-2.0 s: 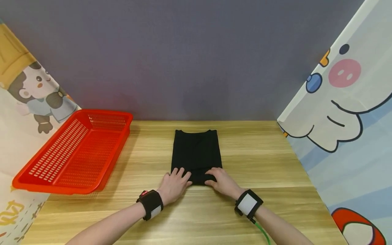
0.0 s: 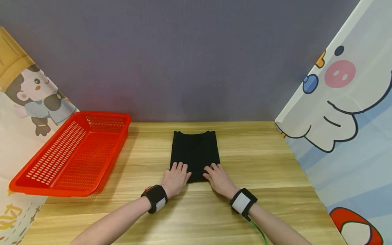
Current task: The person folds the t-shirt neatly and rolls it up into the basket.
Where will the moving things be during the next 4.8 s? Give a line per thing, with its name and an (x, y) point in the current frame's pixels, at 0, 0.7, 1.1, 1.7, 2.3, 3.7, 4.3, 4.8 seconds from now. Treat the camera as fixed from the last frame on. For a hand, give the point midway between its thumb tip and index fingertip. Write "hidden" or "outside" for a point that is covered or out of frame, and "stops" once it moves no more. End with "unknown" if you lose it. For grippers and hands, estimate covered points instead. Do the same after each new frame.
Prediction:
left hand: (190, 173) (188, 173) (189, 171) (190, 173) (189, 171) (191, 164) (191, 161) (190, 161)
right hand: (205, 174) (204, 170) (204, 173) (205, 171) (206, 171) (204, 161) stops

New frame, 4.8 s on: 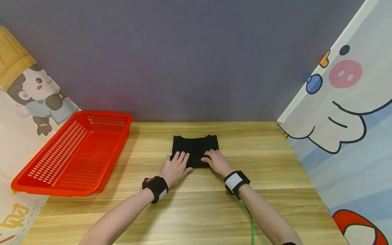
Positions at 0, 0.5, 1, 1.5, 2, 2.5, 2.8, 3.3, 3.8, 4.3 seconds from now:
black t-shirt: (195, 152) (195, 150) (195, 149) (195, 148) (195, 147) (195, 146) (195, 145) (195, 144) stops
left hand: (191, 161) (190, 157) (191, 155) (190, 153) (191, 149) (191, 149) (191, 146) (191, 146) (191, 142) (191, 141)
right hand: (204, 159) (202, 156) (202, 154) (201, 152) (202, 149) (202, 145) (200, 146) (200, 144) stops

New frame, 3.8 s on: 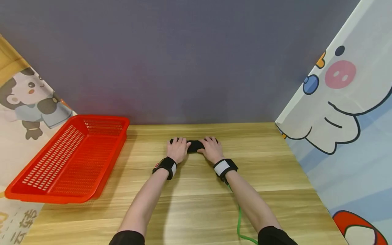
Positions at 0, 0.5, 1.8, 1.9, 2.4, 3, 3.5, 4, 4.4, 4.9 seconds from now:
black t-shirt: (194, 146) (193, 144) (193, 141) (193, 142) (195, 145) (194, 146) (189, 146) (178, 147) (163, 146) (134, 135)
left hand: (189, 144) (189, 143) (188, 139) (189, 140) (192, 146) (194, 149) (187, 149) (177, 149) (163, 146) (135, 135)
right hand: (199, 146) (199, 144) (201, 135) (202, 135) (210, 134) (207, 134) (196, 134) (186, 132) (172, 129) (149, 121)

